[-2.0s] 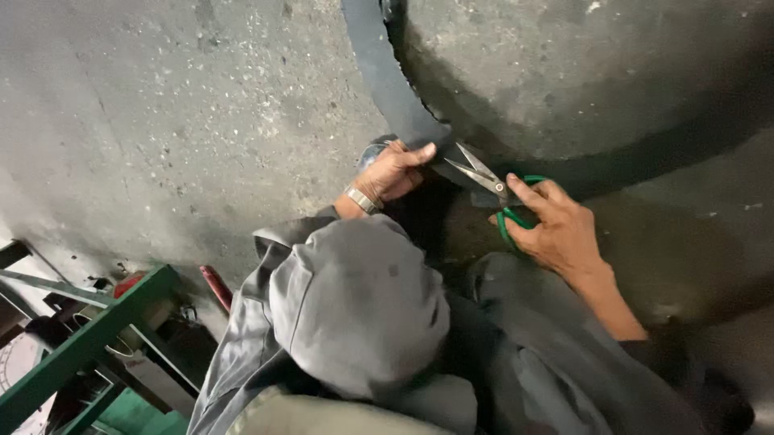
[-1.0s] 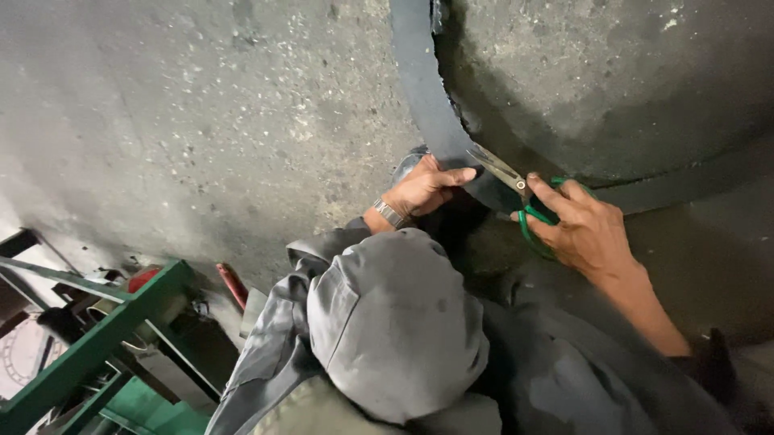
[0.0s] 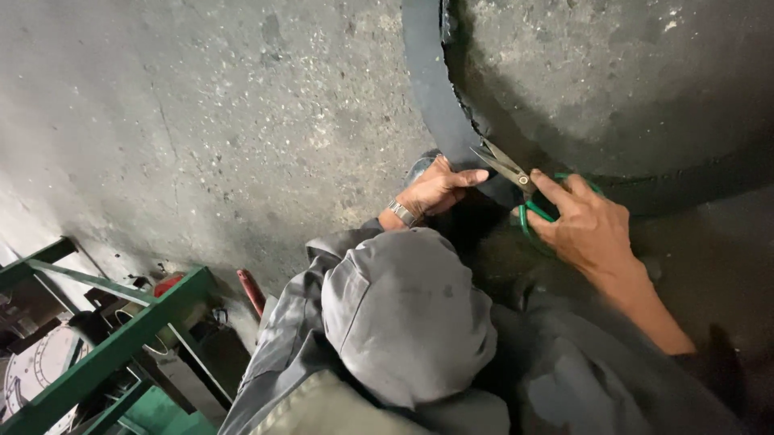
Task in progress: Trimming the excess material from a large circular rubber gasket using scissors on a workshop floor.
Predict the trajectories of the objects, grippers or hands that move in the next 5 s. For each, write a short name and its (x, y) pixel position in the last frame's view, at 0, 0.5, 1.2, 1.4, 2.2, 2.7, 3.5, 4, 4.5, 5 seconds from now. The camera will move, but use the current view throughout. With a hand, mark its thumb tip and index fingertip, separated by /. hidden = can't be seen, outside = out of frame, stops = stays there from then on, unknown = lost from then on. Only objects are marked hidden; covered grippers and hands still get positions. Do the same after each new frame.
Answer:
green-handled scissors: (524, 180) (517, 178) (511, 167) (522, 164) (521, 187) (507, 170) (521, 165) (518, 181) (511, 177) (506, 164)
large circular rubber gasket: (462, 147) (466, 153) (457, 143) (458, 128) (462, 150) (462, 155) (458, 134) stops
left hand: (481, 175)/(477, 173) (488, 179)/(494, 159) (426, 116)/(454, 119) (452, 132)/(460, 124) (470, 168)/(479, 169) (479, 175)/(488, 170) (447, 120)/(462, 119) (452, 133)/(466, 130) (454, 139)/(465, 130) (465, 145)/(475, 136)
right hand: (523, 217)/(537, 176) (513, 210)/(530, 174) (509, 200)/(523, 165) (519, 198)/(532, 188) (528, 221)/(524, 216) (508, 199)/(519, 169) (529, 201)/(526, 193) (520, 215)/(530, 177) (509, 207)/(523, 170) (496, 197)/(510, 191)

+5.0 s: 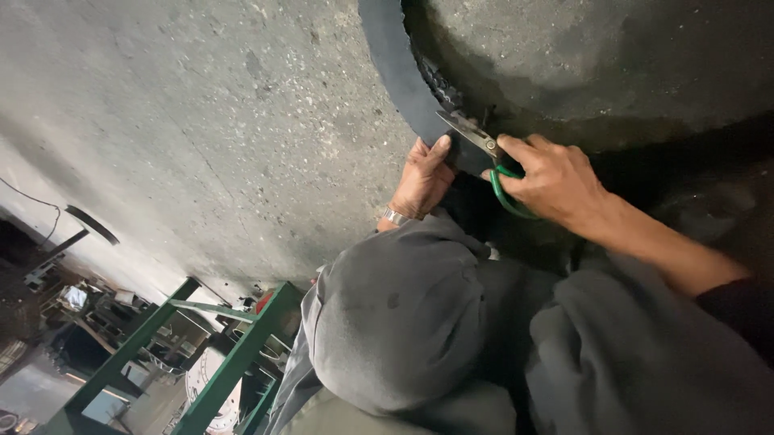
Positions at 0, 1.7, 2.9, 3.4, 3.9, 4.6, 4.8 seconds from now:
green-handled scissors: (491, 145) (756, 88) (515, 164) (500, 157) (482, 146) (528, 161) (523, 154)
large circular rubber gasket: (435, 124) (455, 151) (438, 139) (434, 133) (439, 135) (443, 123) (444, 127)
left hand: (444, 137)/(454, 121) (422, 133)/(438, 131) (436, 146)/(449, 136) (445, 144)/(457, 136) (458, 146)/(464, 151) (431, 119)/(451, 112) (436, 129)/(454, 122)
right hand: (490, 184)/(504, 172) (660, 133)/(698, 90) (528, 201)/(523, 183) (506, 196)/(508, 170) (479, 183)/(490, 146) (528, 197)/(540, 150) (524, 191)/(535, 143)

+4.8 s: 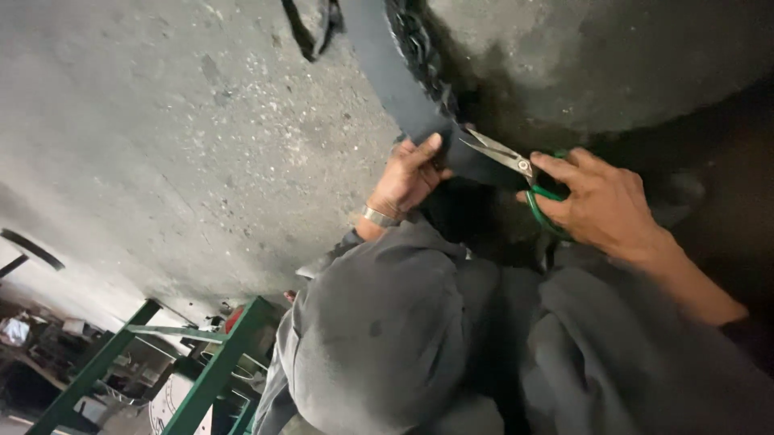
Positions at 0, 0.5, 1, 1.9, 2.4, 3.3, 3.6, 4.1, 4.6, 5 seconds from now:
green-handled scissors: (525, 167) (508, 163) (476, 130) (613, 131) (709, 132) (523, 163) (514, 167) (487, 157) (482, 145) (521, 164)
large circular rubber gasket: (443, 135) (444, 136) (443, 127) (465, 134) (452, 139) (449, 148) (450, 150) (437, 135) (433, 139) (453, 140)
left hand: (435, 137)/(453, 130) (452, 149)/(470, 138) (472, 158)/(481, 156) (417, 67)/(440, 75) (427, 126)/(451, 121) (430, 139)/(451, 135) (437, 145)/(456, 140) (449, 145)/(464, 139) (392, 116)/(420, 112) (435, 131)/(450, 122)
right hand: (525, 204)/(537, 156) (512, 204)/(515, 195) (475, 167)/(486, 132) (691, 187)/(723, 162) (689, 180)/(712, 131) (536, 205)/(528, 166) (519, 207)/(518, 179) (484, 199)/(492, 167) (476, 187)/(491, 143) (516, 205)/(532, 158)

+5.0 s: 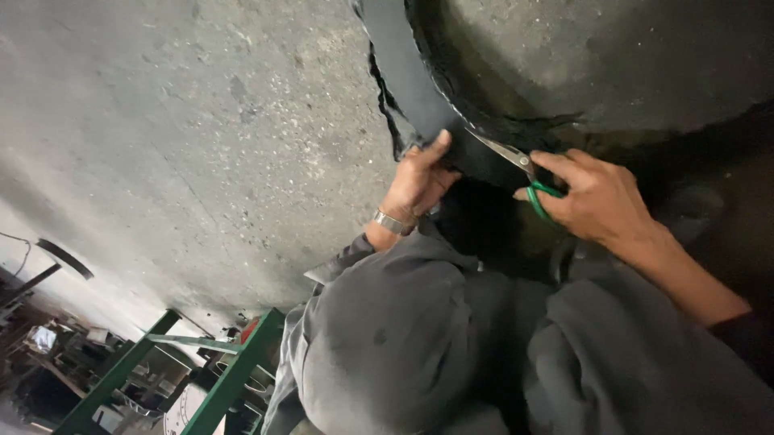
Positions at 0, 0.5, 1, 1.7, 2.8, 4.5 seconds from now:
green-handled scissors: (525, 162) (519, 165) (483, 147) (516, 166) (487, 130) outside
large circular rubber gasket: (457, 141) (455, 143) (440, 131) (452, 140) (447, 124) (449, 144)
left hand: (440, 132)/(454, 124) (444, 138)/(452, 128) (446, 140)/(455, 125) (443, 140)/(457, 131) (469, 163)/(464, 191) (414, 131)/(420, 125)
right hand: (520, 203)/(535, 156) (518, 203)/(523, 182) (480, 183)/(492, 176) (516, 204)/(524, 170) (471, 150)/(486, 126) (663, 112)/(702, 56)

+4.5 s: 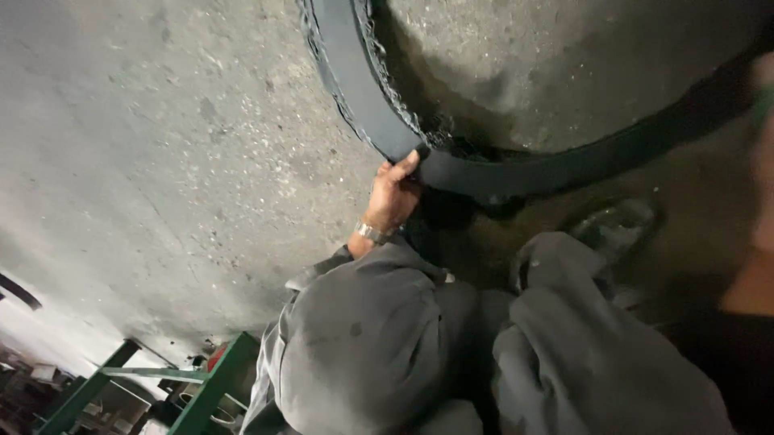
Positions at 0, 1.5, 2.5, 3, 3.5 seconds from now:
green-handled scissors: (762, 111) (488, 185) (470, 172) (494, 196) (484, 194)
large circular rubber gasket: (445, 169) (432, 160) (423, 160) (436, 175) (436, 175)
left hand: (411, 156)/(417, 150) (438, 172)/(441, 158) (384, 135)/(407, 130) (419, 167)/(432, 161) (425, 171)/(431, 159)
right hand: (643, 145)/(675, 96) (495, 222)/(488, 213) (467, 207)/(477, 173) (494, 226)/(503, 188) (487, 226)/(490, 220)

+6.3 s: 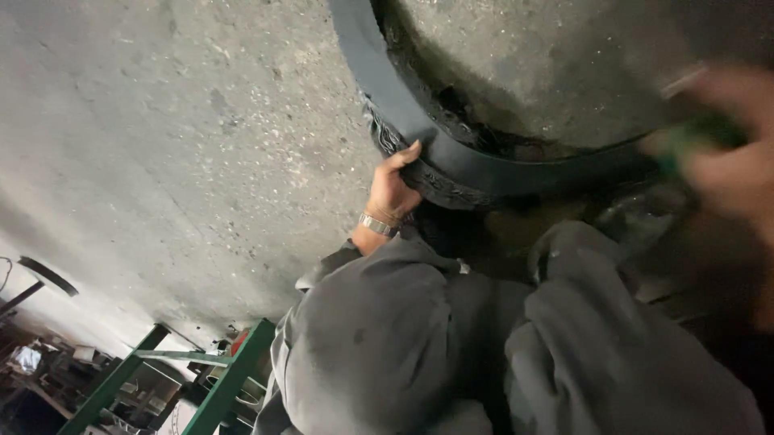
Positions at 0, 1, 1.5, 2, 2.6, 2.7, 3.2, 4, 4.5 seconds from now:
green-handled scissors: hidden (509, 167) (491, 171) (457, 152) (454, 147) (458, 150) (459, 183) (453, 192) (442, 187)
large circular rubber gasket: (457, 162) (445, 157) (437, 147) (425, 140) (417, 147) (413, 148) (407, 174) (403, 179) (399, 172)
left hand: (415, 147)/(434, 143) (419, 154)/(440, 148) (434, 157)/(448, 156) (439, 162)/(449, 153) (331, 140)/(348, 108) (333, 120)/(366, 106) (390, 166)/(398, 157) (388, 170)/(397, 162) (394, 175)/(400, 165)

